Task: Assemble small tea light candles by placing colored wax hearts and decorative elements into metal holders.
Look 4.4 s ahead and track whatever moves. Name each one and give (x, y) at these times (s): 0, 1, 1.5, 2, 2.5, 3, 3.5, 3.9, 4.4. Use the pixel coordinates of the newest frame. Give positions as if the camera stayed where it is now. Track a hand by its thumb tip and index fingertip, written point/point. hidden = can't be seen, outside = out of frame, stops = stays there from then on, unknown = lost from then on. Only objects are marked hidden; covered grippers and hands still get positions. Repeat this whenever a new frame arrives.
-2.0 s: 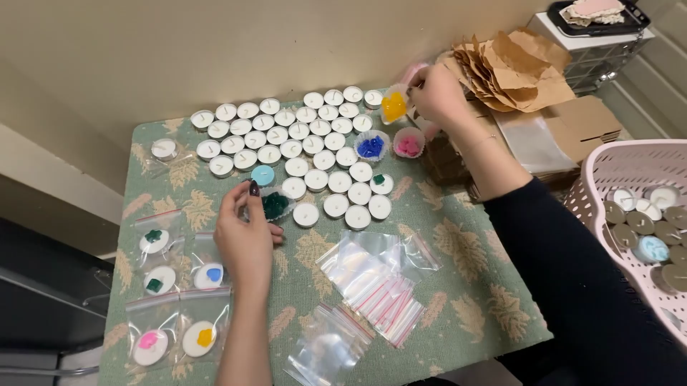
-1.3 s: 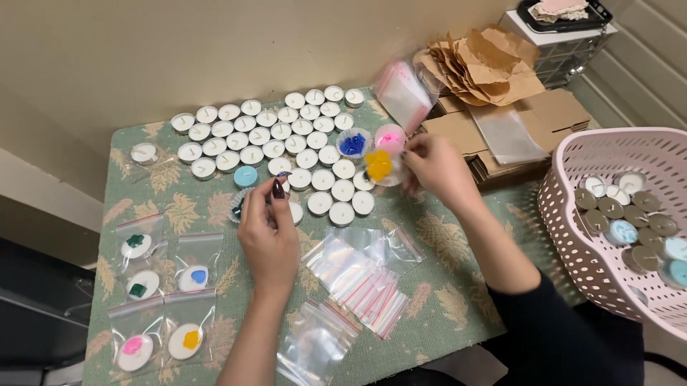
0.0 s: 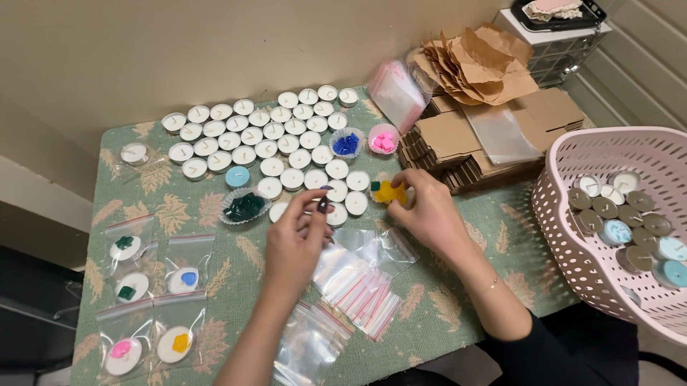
green wax piece: (376, 186) (377, 184) (378, 184) (356, 197) (356, 198) (357, 195) (356, 196) (365, 194) (361, 206)
left hand: (322, 211)/(328, 197) (311, 206)/(310, 192) stops
right hand: (393, 204)/(398, 186) (381, 203)/(382, 189) (383, 189)/(380, 179) (355, 207)/(354, 192) (355, 208)/(354, 192) (374, 204)/(365, 192) (367, 206)/(357, 191) (370, 203)/(369, 189) (368, 216)/(362, 203)

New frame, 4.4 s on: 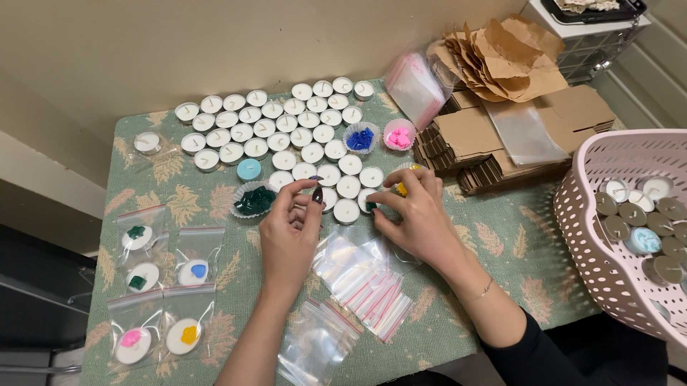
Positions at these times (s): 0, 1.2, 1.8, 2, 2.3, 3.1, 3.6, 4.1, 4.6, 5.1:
paper cup of yellow wax pieces: (408, 183) (413, 181) (406, 196) stops
left hand: (318, 202)/(315, 187) (307, 200)/(304, 182) (310, 202)/(307, 183) (311, 202)/(308, 183) (310, 201)/(307, 184) (310, 202)/(308, 185) (313, 202)/(309, 185) (302, 200)/(295, 180) (251, 191)/(224, 176) (260, 196)/(242, 178)
right hand: (378, 216)/(372, 202) (405, 204)/(423, 157) (402, 209)/(395, 190) (396, 211)/(395, 191) (401, 209)/(402, 191) (374, 176)/(369, 167) (371, 185)/(367, 173) (401, 145)/(397, 130) (377, 122)/(376, 120) (379, 117)/(379, 114)

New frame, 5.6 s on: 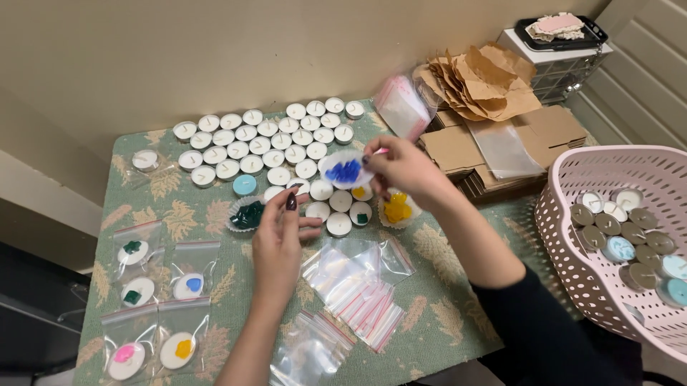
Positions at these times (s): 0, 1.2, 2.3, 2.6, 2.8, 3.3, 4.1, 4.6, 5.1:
paper cup of blue wax hearts: (345, 169) (338, 262) (345, 254) stops
left hand: (292, 205)/(298, 194) (337, 231)/(358, 245) stops
right hand: (367, 160)/(367, 163) (344, 274)/(345, 260) (350, 203)/(346, 197) (349, 204)/(346, 199) (349, 204)/(345, 187) (361, 194)/(354, 187) (352, 209)/(347, 196) (363, 204)/(350, 198) (354, 206)/(356, 192)

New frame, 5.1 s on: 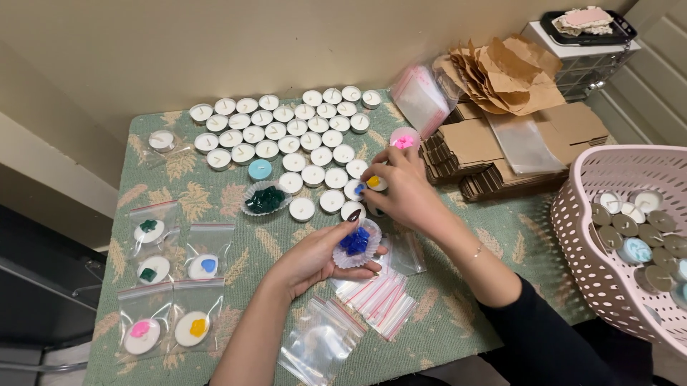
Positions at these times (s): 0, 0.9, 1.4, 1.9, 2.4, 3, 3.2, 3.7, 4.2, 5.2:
paper cup of blue wax hearts: (356, 242) (318, 206) (295, 196) (297, 198) (298, 198) (299, 199) (300, 199) (299, 199) (299, 200) (352, 244)
left hand: (351, 220)/(372, 234) (300, 186)/(335, 187) (270, 180)/(306, 174) (272, 182)/(308, 177) (272, 182)/(308, 177) (274, 183)/(311, 178) (275, 182)/(310, 178) (274, 182)/(311, 178) (275, 183)/(312, 180) (348, 222)/(366, 236)
right hand: (366, 196)/(368, 181) (365, 198)/(366, 186) (364, 195)/(363, 181) (362, 193)/(367, 184) (371, 191)/(364, 182) (358, 197)/(365, 186) (358, 198)/(366, 186) (362, 203)/(366, 186) (374, 181)/(372, 173) (371, 247)/(370, 227)

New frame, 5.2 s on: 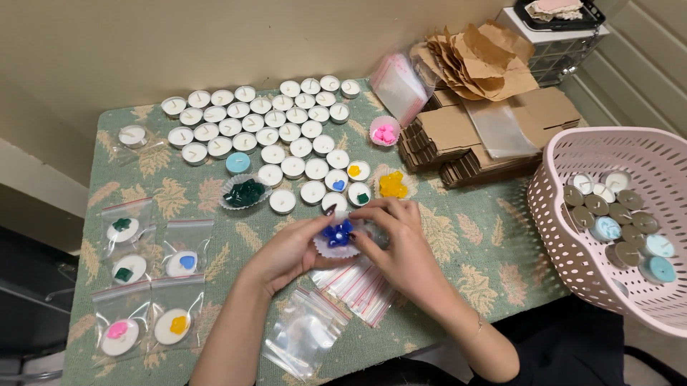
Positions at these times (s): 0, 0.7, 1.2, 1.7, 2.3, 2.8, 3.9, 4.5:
paper cup of blue wax hearts: (337, 236) (340, 239) (346, 244) stops
blue wax heart: hidden (367, 216) (353, 155) (338, 157) (312, 174) stops
left hand: (331, 214)/(351, 227) (334, 217)/(357, 231) (337, 220)/(359, 235) (339, 220)/(362, 237) (342, 221)/(365, 239) (341, 219)/(364, 239) (330, 214)/(354, 227) (341, 224)/(353, 232)
right hand: (355, 238)/(354, 219) (373, 222)/(369, 215) (360, 162)/(358, 147) (343, 163)/(342, 153) (322, 182)/(320, 170) (325, 179)/(322, 171) (360, 249)/(360, 234) (354, 251)/(358, 230)

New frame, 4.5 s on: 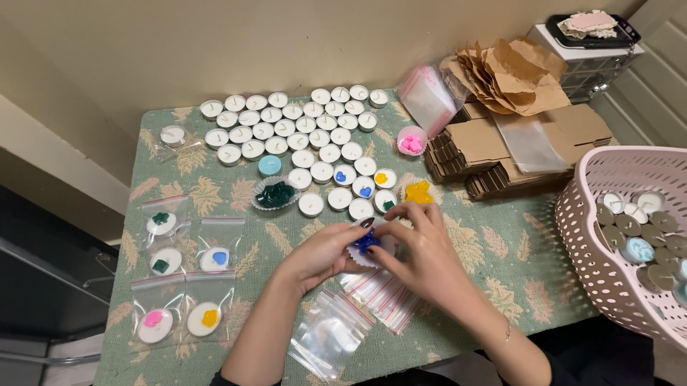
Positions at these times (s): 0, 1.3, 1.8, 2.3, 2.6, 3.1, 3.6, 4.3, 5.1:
paper cup of blue wax hearts: (366, 244) (371, 239) (369, 240) (367, 238) (362, 237) (298, 198) (304, 196) (309, 197) (313, 198)
blue wax heart: hidden (387, 227) (389, 225) (405, 215) (393, 221) (397, 217) (371, 206) (358, 210) (352, 211)
left hand: (364, 227)/(374, 235) (369, 224)/(386, 234) (371, 227)/(385, 232) (368, 225)/(382, 234) (368, 223)/(383, 232) (296, 187)/(314, 183) (300, 187)/(316, 183) (304, 187)/(320, 185) (308, 188)/(324, 186)
right hand: (376, 253)/(380, 234) (399, 222)/(391, 226) (401, 218)/(390, 228) (418, 208)/(402, 214) (407, 214)/(391, 212) (405, 217)/(398, 210) (371, 213)/(375, 191) (356, 219)/(362, 210) (356, 221)/(361, 212)

